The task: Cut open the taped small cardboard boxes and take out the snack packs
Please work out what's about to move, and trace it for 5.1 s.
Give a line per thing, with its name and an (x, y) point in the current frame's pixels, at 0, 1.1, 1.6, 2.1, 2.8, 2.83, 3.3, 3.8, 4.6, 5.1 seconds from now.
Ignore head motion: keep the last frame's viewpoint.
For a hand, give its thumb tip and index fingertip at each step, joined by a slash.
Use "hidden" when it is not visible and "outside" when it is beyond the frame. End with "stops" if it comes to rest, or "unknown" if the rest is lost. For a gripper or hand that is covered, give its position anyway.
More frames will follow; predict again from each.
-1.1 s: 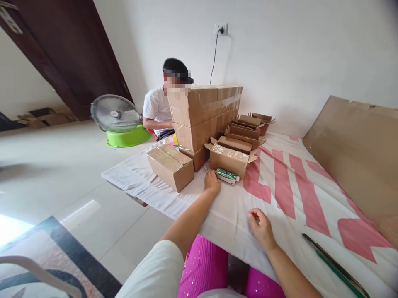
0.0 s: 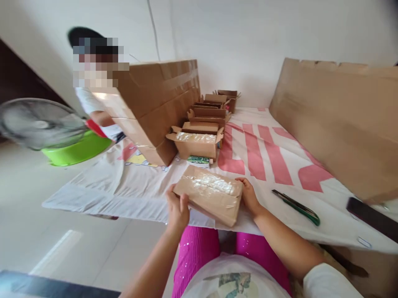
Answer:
small taped cardboard box: (208, 194) (250, 196) (256, 198) (263, 198) (254, 202) (254, 202) stops
green utility knife: (297, 207) (297, 207) (297, 207) (274, 197) (243, 184) (243, 184) (250, 186) (279, 195) (331, 211) (321, 213)
left hand: (182, 192)/(175, 185) (224, 212)/(221, 207) (223, 212)/(217, 197) (225, 212)/(227, 205) (225, 212)/(227, 208) (225, 212)/(227, 208) (224, 211)/(226, 206) (225, 211)/(226, 206) (227, 211)/(227, 205) (232, 213)/(227, 203)

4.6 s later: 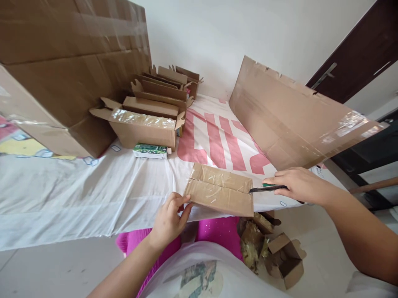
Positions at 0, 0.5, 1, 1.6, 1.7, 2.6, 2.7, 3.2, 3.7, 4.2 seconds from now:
small taped cardboard box: (220, 190) (220, 190) (222, 189) (222, 184) (222, 184) (213, 185) stops
green utility knife: (271, 187) (266, 190) (266, 190) (279, 183) (274, 189) (253, 183) (250, 183) (264, 191) (262, 184) (247, 183)
left hand: (189, 204)/(190, 198) (194, 205)/(190, 196) (204, 198)/(195, 189) (202, 196)/(195, 191) (202, 195)/(196, 190) (226, 202)/(219, 184) (226, 203)/(219, 184) (225, 202)/(219, 181) (226, 200)/(222, 186) (223, 198)/(221, 184)
right hand: (275, 188)/(264, 184) (270, 192)/(259, 186) (270, 193)/(258, 187) (277, 189)/(271, 182) (267, 187)/(265, 184) (252, 185)/(254, 189) (250, 185)/(252, 188) (261, 191)/(266, 195) (259, 188)/(252, 185) (247, 184)/(245, 186)

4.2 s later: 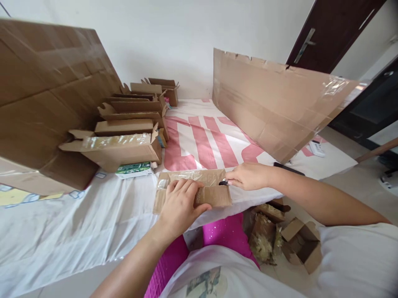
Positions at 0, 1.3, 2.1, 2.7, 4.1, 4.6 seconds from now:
green utility knife: (228, 182) (255, 198) (249, 188) (251, 182) (248, 184) (248, 184)
left hand: (208, 202)/(203, 189) (208, 196)/(202, 183) (211, 192)/(209, 183) (210, 192)/(210, 178) (177, 172)/(171, 153) (170, 160)/(167, 161)
right hand: (230, 182)/(232, 185) (241, 197)/(248, 202) (243, 186)/(237, 187) (242, 180)/(239, 182) (222, 172)/(222, 161) (223, 159)/(226, 160)

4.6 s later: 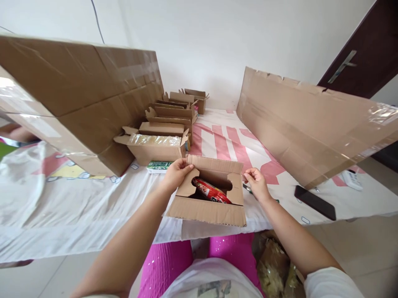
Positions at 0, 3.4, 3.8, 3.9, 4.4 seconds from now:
left hand: (196, 165)/(192, 165) (183, 189)/(185, 188) (168, 205)/(171, 206) (172, 223)/(174, 223) (199, 243)/(202, 235)

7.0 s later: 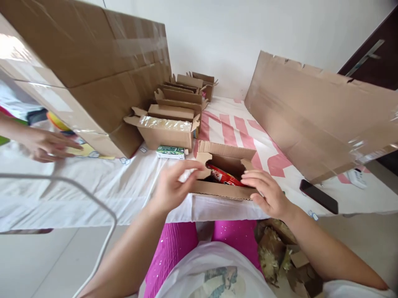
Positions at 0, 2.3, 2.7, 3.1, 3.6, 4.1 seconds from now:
small taped cardboard box: (224, 174) (241, 192) (177, 151) (174, 158) (165, 165) (156, 159)
red snack pack: (224, 176) (220, 203) (308, 166) (233, 190) (223, 205) (218, 206)
left hand: (200, 174)/(204, 172) (198, 208)/(202, 206) (156, 179)/(156, 175) (155, 184)/(146, 182) (138, 183)/(131, 181) (192, 206)/(192, 199)
right hand: (251, 195)/(241, 183) (238, 211)/(231, 195) (286, 182)/(287, 166) (253, 198)/(243, 179) (246, 205)/(229, 192) (227, 215)/(226, 194)

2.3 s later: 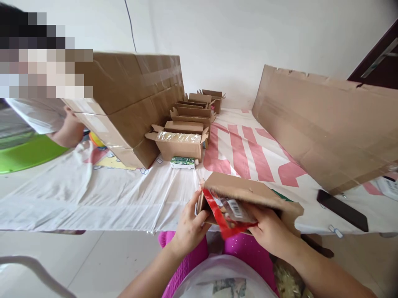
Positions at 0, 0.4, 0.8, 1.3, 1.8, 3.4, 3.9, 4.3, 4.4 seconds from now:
small taped cardboard box: (249, 201) (188, 161) (185, 168) (178, 174) (172, 168) stops
red snack pack: (229, 212) (317, 175) (242, 199) (233, 215) (228, 216) (233, 158) (238, 171) (234, 207) (229, 209)
left hand: (208, 216)/(211, 214) (170, 187)/(170, 184) (169, 192)/(161, 191) (155, 191)/(149, 189) (201, 214)/(201, 207) unknown
right hand: (246, 221)/(239, 204) (293, 191)/(295, 174) (262, 208)/(250, 188) (256, 216)/(238, 201) (236, 226)/(235, 203) (239, 167)/(242, 160) (246, 174)/(244, 170) (244, 215)/(241, 203) (238, 218)/(234, 206)

